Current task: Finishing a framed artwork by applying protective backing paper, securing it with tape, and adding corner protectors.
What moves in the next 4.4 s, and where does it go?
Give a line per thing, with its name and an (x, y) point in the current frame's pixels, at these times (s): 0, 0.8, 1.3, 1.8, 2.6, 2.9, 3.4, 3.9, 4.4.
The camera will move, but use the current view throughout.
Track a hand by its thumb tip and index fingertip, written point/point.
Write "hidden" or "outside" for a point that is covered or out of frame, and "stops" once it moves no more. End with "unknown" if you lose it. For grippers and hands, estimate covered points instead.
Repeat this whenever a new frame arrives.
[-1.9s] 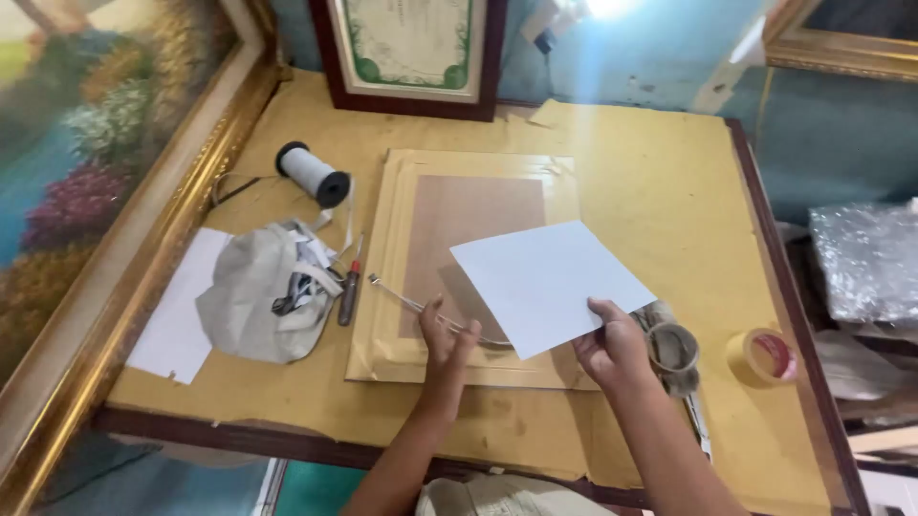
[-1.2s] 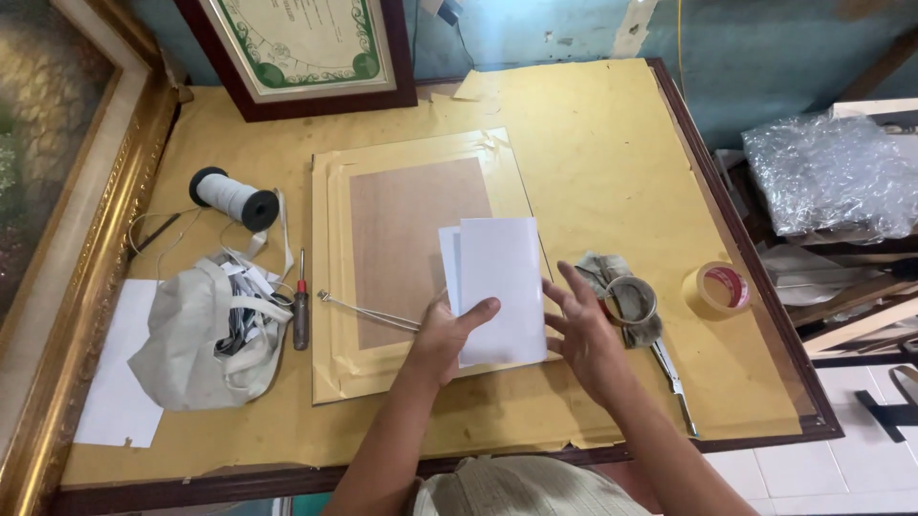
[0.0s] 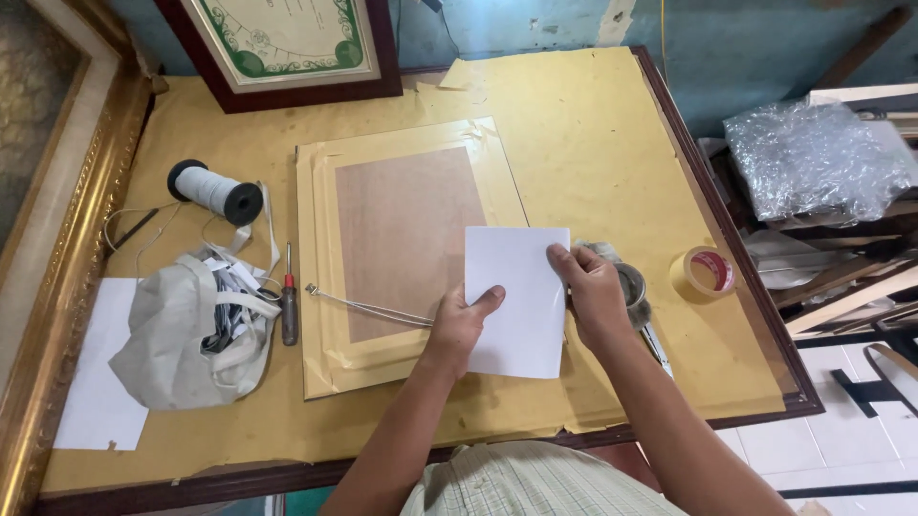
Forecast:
white paper sheet: (516, 301) (479, 287) (395, 314) (178, 400) (90, 409) (106, 408) (145, 411) (160, 402) (273, 307)
black-handled scissors: hidden hidden hidden hidden hidden hidden hidden (295, 311) (429, 289)
left hand: (511, 280)/(505, 279) (471, 275)/(464, 279) (375, 305)/(369, 310) (132, 416)/(153, 395) (37, 422)/(74, 407) (58, 421)/(94, 405) (99, 424)/(134, 412) (120, 413)/(163, 399) (258, 298)/(269, 302)
right hand: (550, 250)/(551, 263) (527, 292)/(527, 306) (447, 307)/(464, 349) (258, 288)/(264, 292) (242, 274)/(259, 274) (280, 279)/(272, 278) (255, 306)/(252, 300) (313, 319)/(330, 302) (427, 308)/(416, 325)

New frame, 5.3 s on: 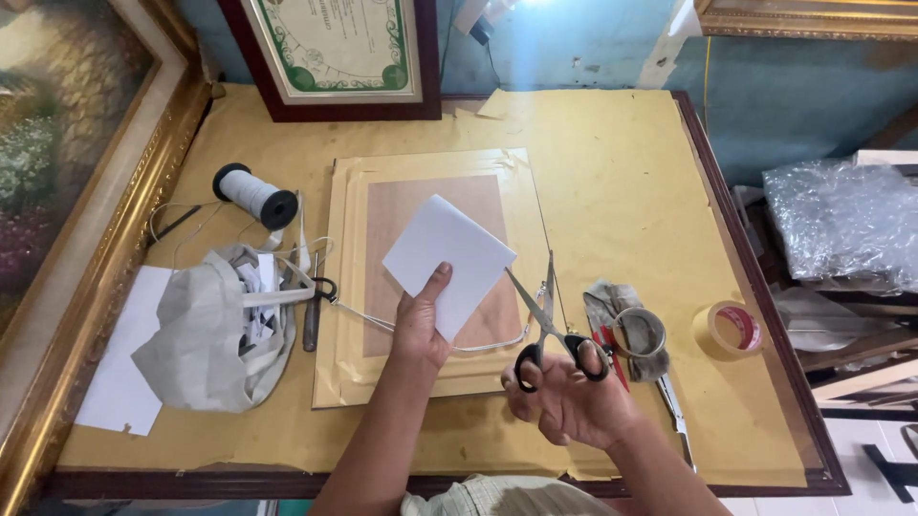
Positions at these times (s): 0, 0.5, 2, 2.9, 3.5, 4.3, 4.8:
white paper sheet: (449, 264) (434, 266) (465, 283) (469, 289) (472, 303) (425, 274) (442, 269)
black-handled scissors: (548, 328) (541, 329) (538, 325) (534, 326) (540, 304) (524, 343) (518, 332)
left hand: (447, 266)/(440, 256) (435, 268)/(425, 256) (464, 296)/(457, 273) (464, 300)/(462, 279) (422, 271)/(442, 260) (422, 285)/(425, 278) (440, 288)/(440, 273)
right hand: (589, 347)/(541, 381) (575, 354)/(538, 382) (562, 342)/(537, 375) (556, 340)/(545, 370) (517, 340)/(535, 318) (560, 368)/(528, 403) (547, 352)/(517, 385)

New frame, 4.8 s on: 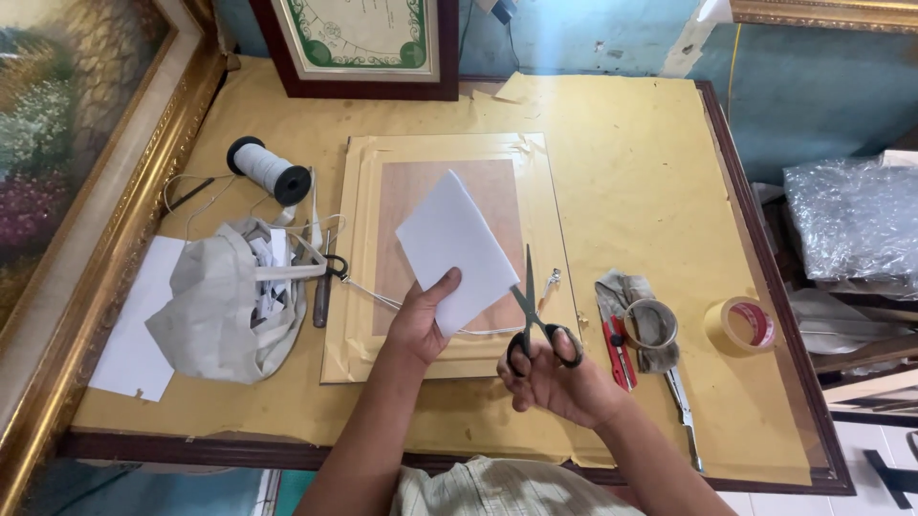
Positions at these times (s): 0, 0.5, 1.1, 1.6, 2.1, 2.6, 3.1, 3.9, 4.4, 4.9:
white paper sheet: (456, 251) (458, 251) (484, 268) (468, 265) (496, 274) (478, 246) (563, 272) (552, 315) (544, 308) (535, 311)
black-handled scissors: (532, 317) (532, 311) (544, 308) (579, 296) (589, 297) (727, 268) (607, 294) (587, 297) (579, 302) (599, 282)
white paper half-sheet: hidden hidden hidden hidden (550, 244) (677, 235) stops
left hand: (454, 270)/(453, 255) (461, 273)/(459, 256) (482, 290)/(484, 273) (478, 281)/(467, 275) (489, 287)/(484, 289) (462, 275)/(452, 270) (553, 319)/(558, 317) (547, 308)/(535, 301) (533, 300)/(528, 313) (531, 288)/(533, 293)
right hand: (562, 338)/(528, 370) (555, 334)/(545, 369) (561, 328)/(542, 355) (606, 317)/(543, 330) (563, 318)/(578, 308) (688, 273)/(731, 291) (600, 270)/(567, 257) (546, 298)/(557, 298) (529, 303)/(558, 302) (554, 299)/(581, 284)

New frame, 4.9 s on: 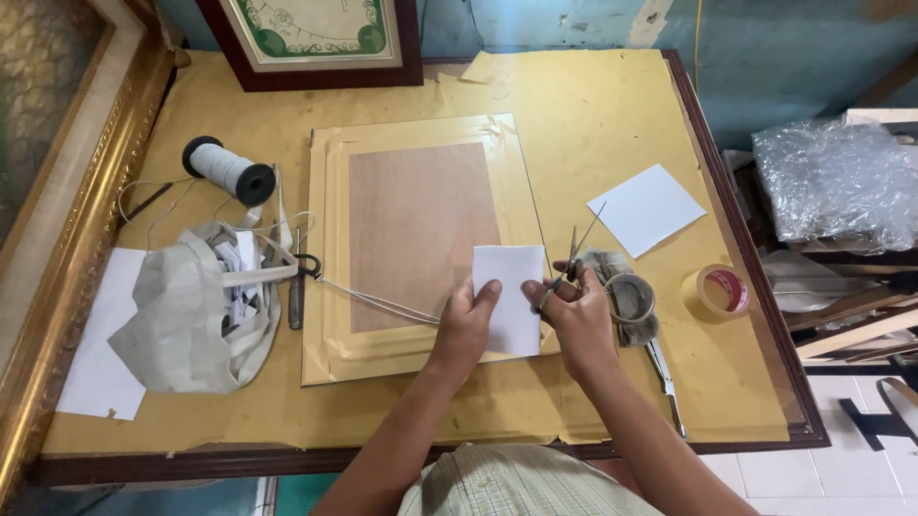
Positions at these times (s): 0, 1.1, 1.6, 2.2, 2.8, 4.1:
white paper sheet: (508, 298) (454, 267) (427, 248) (435, 250) (440, 251) (417, 241)
black-handled scissors: (569, 264) (537, 265) (489, 316) (490, 304) (495, 292) (497, 307)
left hand: (501, 275)/(505, 279) (437, 253)/(441, 260) (405, 246)/(419, 246) (421, 239)/(416, 241) stops
right hand: (525, 284)/(553, 267) (512, 281)/(506, 294) (515, 332)/(487, 380) (507, 314)/(500, 349) (509, 306)/(509, 345) (528, 333)/(493, 367)

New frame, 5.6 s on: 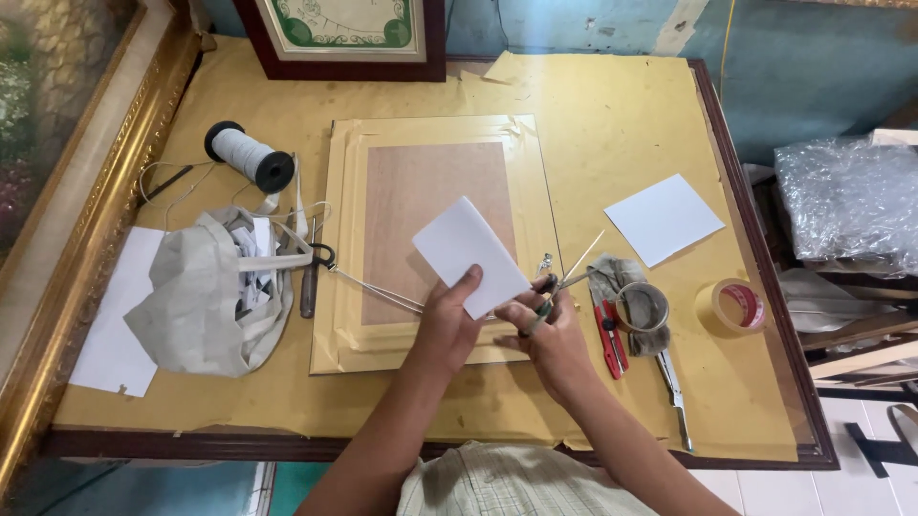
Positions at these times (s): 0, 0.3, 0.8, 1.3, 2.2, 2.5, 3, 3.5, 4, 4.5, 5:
white paper sheet: (470, 255) (507, 270) (522, 249) (630, 291) (758, 357) (748, 355) (725, 364) (714, 361) (711, 359) (692, 354) (691, 349)
black-handled scissors: (554, 288) (587, 265) (546, 336) (631, 356) (754, 405) (739, 403) (739, 402) (746, 400) (744, 396) (742, 390) (796, 405)
left hand: (483, 261)/(479, 253) (493, 277)/(472, 269) (508, 265)/(505, 245) (620, 305)/(610, 271) (760, 364)/(738, 332) (751, 364)/(726, 331) (733, 376)/(708, 351) (725, 376)/(696, 356) (724, 374)/(694, 351) (708, 368)/(684, 343) (698, 371)/(693, 339)
right hand: (503, 306)/(529, 288) (540, 282)/(573, 268) (528, 360)/(527, 364) (607, 369)/(605, 386) (739, 410)/(704, 440) (720, 413)/(704, 446) (720, 404)/(707, 439) (732, 395)/(712, 428) (733, 388)/(711, 420) (741, 377)/(709, 413) (764, 389)/(749, 396)

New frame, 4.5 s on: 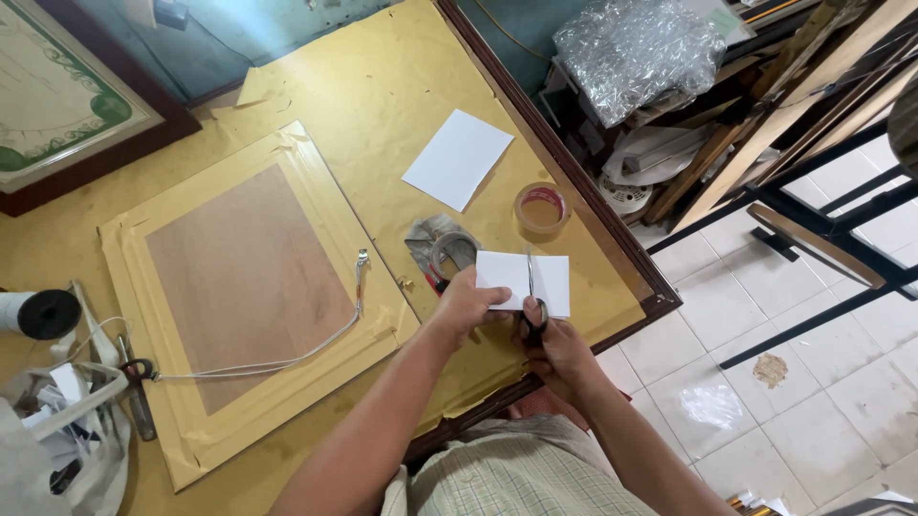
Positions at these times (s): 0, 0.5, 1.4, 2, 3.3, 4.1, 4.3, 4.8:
white paper sheet: (509, 281) (501, 279) (516, 250) (517, 252) hidden (495, 239) stops
black-handled scissors: (534, 301) (577, 291) (532, 304) (529, 301) (562, 293) (548, 271) (553, 272) (590, 273)
left hand: (514, 291)/(498, 275) (502, 300)/(495, 270) (512, 254)/(506, 247) (513, 256)/(506, 252) (578, 228)/(574, 231) (565, 283)/(569, 291) (568, 274)/(571, 284) (520, 264)/(523, 257)
right hand: (523, 291)/(520, 335) (538, 295)/(550, 300) (513, 326)/(516, 336) (514, 321)/(517, 353) (550, 318)/(572, 342) (531, 325)/(556, 336) (541, 319)/(562, 327) (589, 299)/(605, 305)

